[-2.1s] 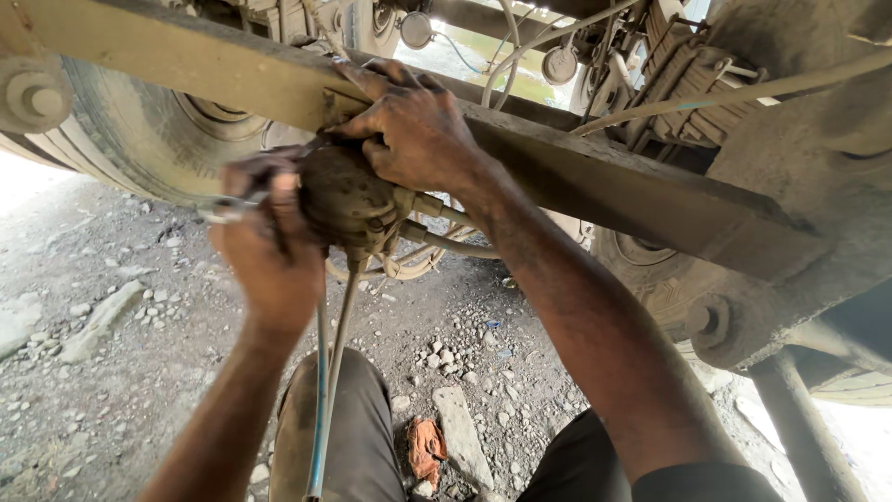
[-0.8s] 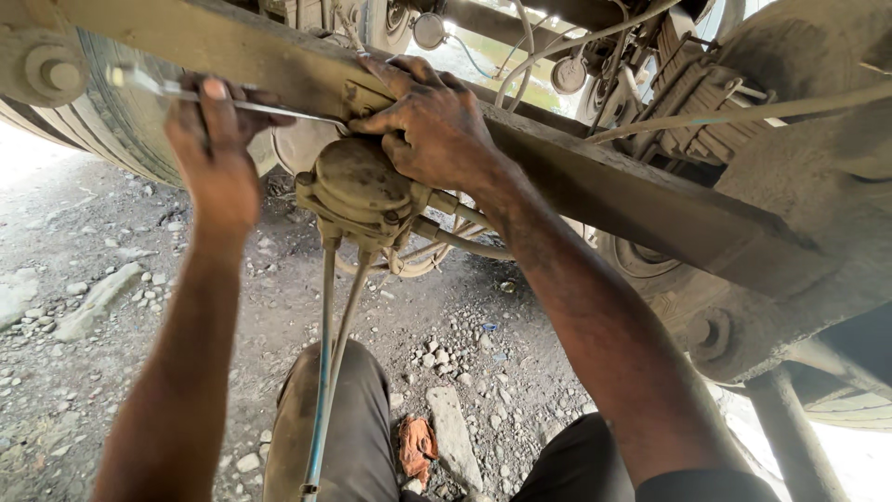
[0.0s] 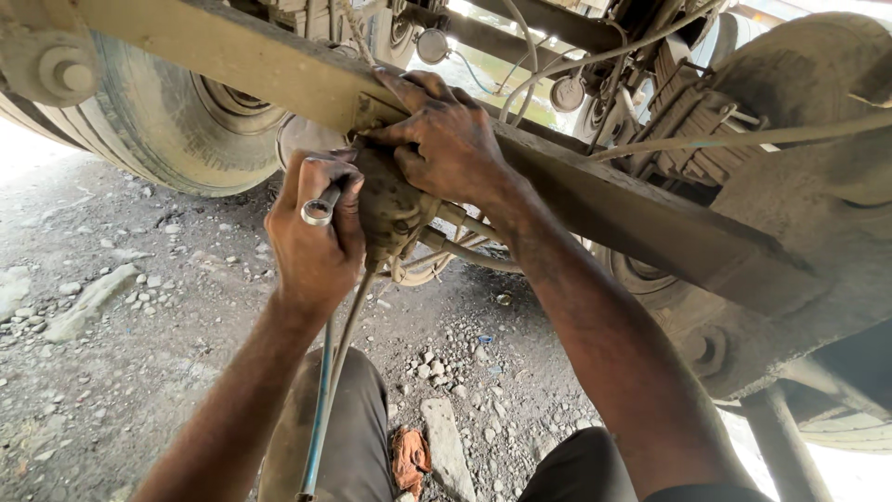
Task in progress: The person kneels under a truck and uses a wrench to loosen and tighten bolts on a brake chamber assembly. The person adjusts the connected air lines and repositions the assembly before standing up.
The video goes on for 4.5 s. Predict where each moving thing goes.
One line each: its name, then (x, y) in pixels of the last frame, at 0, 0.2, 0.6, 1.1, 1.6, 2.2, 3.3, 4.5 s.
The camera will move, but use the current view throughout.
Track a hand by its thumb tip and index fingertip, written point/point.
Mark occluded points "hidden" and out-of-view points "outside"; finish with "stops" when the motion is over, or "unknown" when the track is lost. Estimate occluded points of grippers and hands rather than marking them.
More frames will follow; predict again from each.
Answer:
silver ring wrench: (332, 188) (363, 191) (254, 124) (265, 119) (308, 175) (255, 91) (252, 85) (244, 93)
left hand: (352, 171)/(345, 166) (375, 184)/(365, 178) (247, 115)/(250, 115) (257, 109)/(265, 117) (328, 172)/(328, 173) (235, 73)/(247, 84) (231, 67)/(247, 77) (226, 78)/(241, 83)

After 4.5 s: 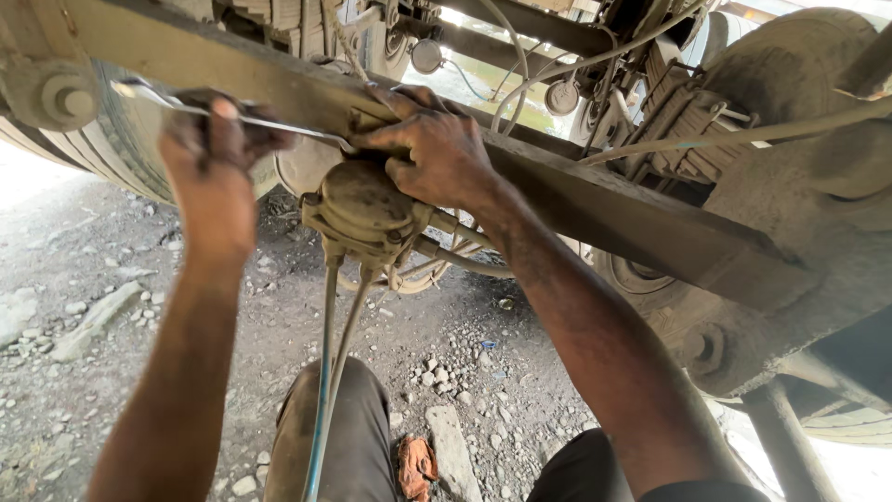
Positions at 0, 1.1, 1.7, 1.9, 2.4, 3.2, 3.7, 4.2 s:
silver ring wrench: (237, 117) (230, 96) (254, 161) (240, 124) (252, 137) (261, 110) (265, 167) (254, 162)
left hand: (220, 105)/(234, 108) (220, 81)/(233, 89) (244, 146)/(254, 152) (225, 106)/(228, 106) (246, 124)/(253, 121) (228, 76)/(255, 87) (263, 156)/(285, 158) (233, 142)/(249, 140)

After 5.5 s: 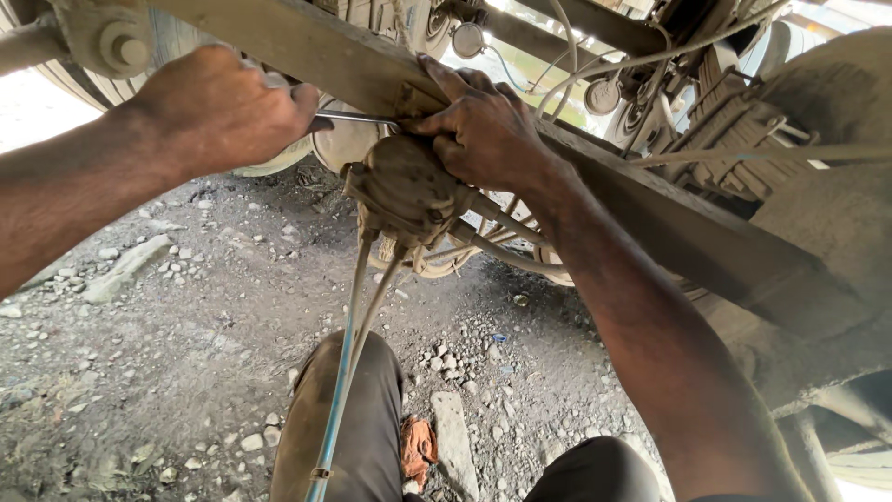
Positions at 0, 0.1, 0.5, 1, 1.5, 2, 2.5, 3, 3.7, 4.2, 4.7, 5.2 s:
silver ring wrench: (315, 113) (316, 113) (312, 98) (319, 94) (307, 103) (317, 109) (335, 129) (347, 118) (350, 125) (360, 125) stops
left hand: (270, 85)/(259, 72) (266, 79)/(257, 66) (280, 76)/(247, 64) (298, 93)/(262, 76) (303, 112)/(282, 85) (305, 121)/(285, 97) (281, 134)/(280, 129) (290, 106)/(286, 106) (286, 114)/(312, 101) (306, 113)/(323, 82) (302, 120)/(345, 85) (299, 122)/(344, 87)
right hand: (446, 150)/(412, 138) (445, 150)/(409, 137) (447, 150)/(407, 136) (448, 146)/(411, 122) (444, 143)/(414, 122) (443, 142)/(413, 111) (447, 144)/(414, 120) (449, 149)/(411, 135) (454, 147)/(416, 131) (444, 134)/(412, 122) (454, 138)/(416, 122) (432, 129)/(410, 113)

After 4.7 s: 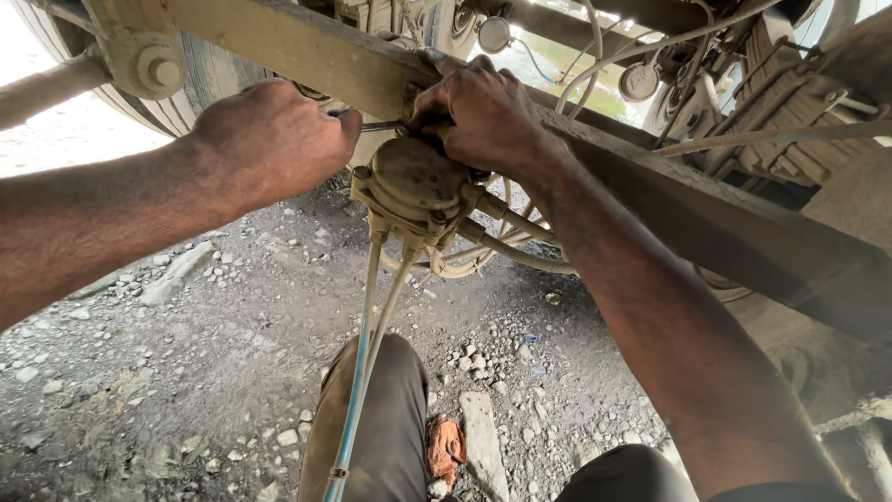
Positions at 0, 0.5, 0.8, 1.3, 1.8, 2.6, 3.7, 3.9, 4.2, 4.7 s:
silver ring wrench: (360, 128) (359, 125) (357, 126) (357, 123) (334, 136) (423, 167) (543, 215) (548, 214) (582, 199) (598, 199)
left hand: (303, 125)/(343, 88) (300, 127)/(342, 90) (298, 122)/(336, 85) (293, 116)/(338, 79) (321, 114)/(358, 78) (393, 184)/(406, 153) (467, 168)/(504, 146) (456, 178)/(489, 156) (467, 179)/(488, 155) (467, 179)/(501, 148)
right hand: (458, 134)/(419, 120) (436, 126)/(413, 111) (435, 126)/(412, 102) (432, 123)/(413, 111) (438, 116)/(418, 95) (495, 156)/(486, 140) (553, 221)/(552, 234) (543, 206)/(550, 191) (585, 219)/(590, 200) (641, 209)/(645, 197)

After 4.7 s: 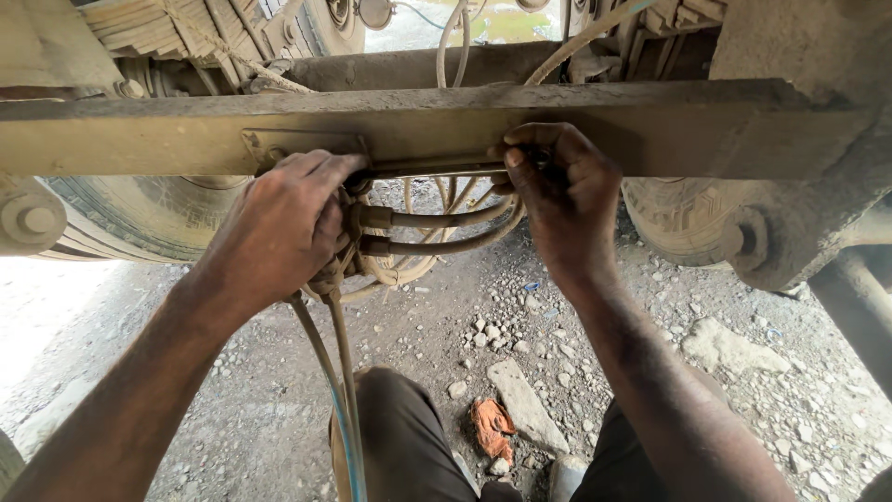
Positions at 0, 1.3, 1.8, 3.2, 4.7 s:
silver ring wrench: (467, 166) (389, 228) (476, 171) (441, 211) (392, 229)
left hand: (331, 207)/(351, 158) (370, 237)/(351, 172) (368, 234)/(353, 169) (370, 235)/(351, 175) (377, 245)/(349, 173)
right hand: (513, 156)/(511, 141) (397, 282)/(401, 310) (577, 137)/(546, 177) (524, 184)/(494, 213) (439, 249)/(409, 283)

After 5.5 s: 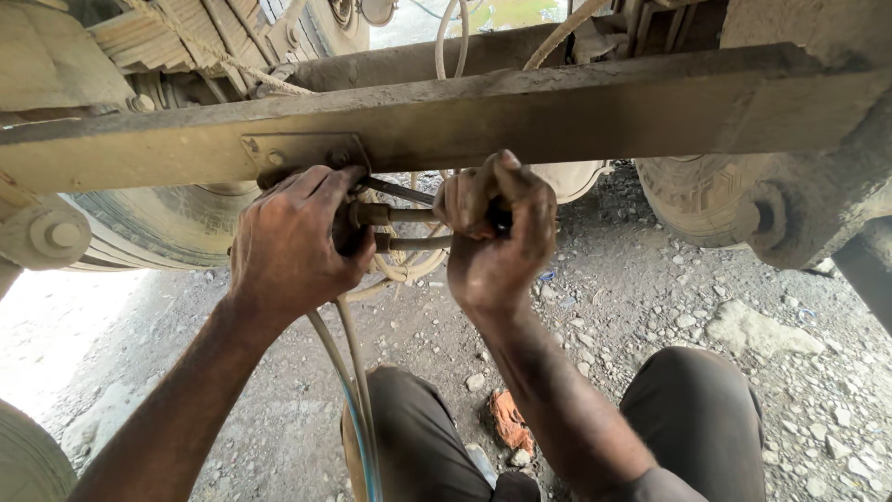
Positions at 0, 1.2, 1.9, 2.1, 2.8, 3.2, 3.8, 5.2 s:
silver ring wrench: (432, 199) (395, 219) (448, 188) (447, 202) (455, 165) (444, 191) (381, 221) (452, 196)
right hand: (517, 192)/(480, 223) (430, 240)/(412, 271) (532, 152)/(507, 199) (494, 196)/(451, 215) (541, 115)/(512, 163) (533, 159)/(505, 205) (440, 250)/(412, 274) (530, 159)/(517, 212)

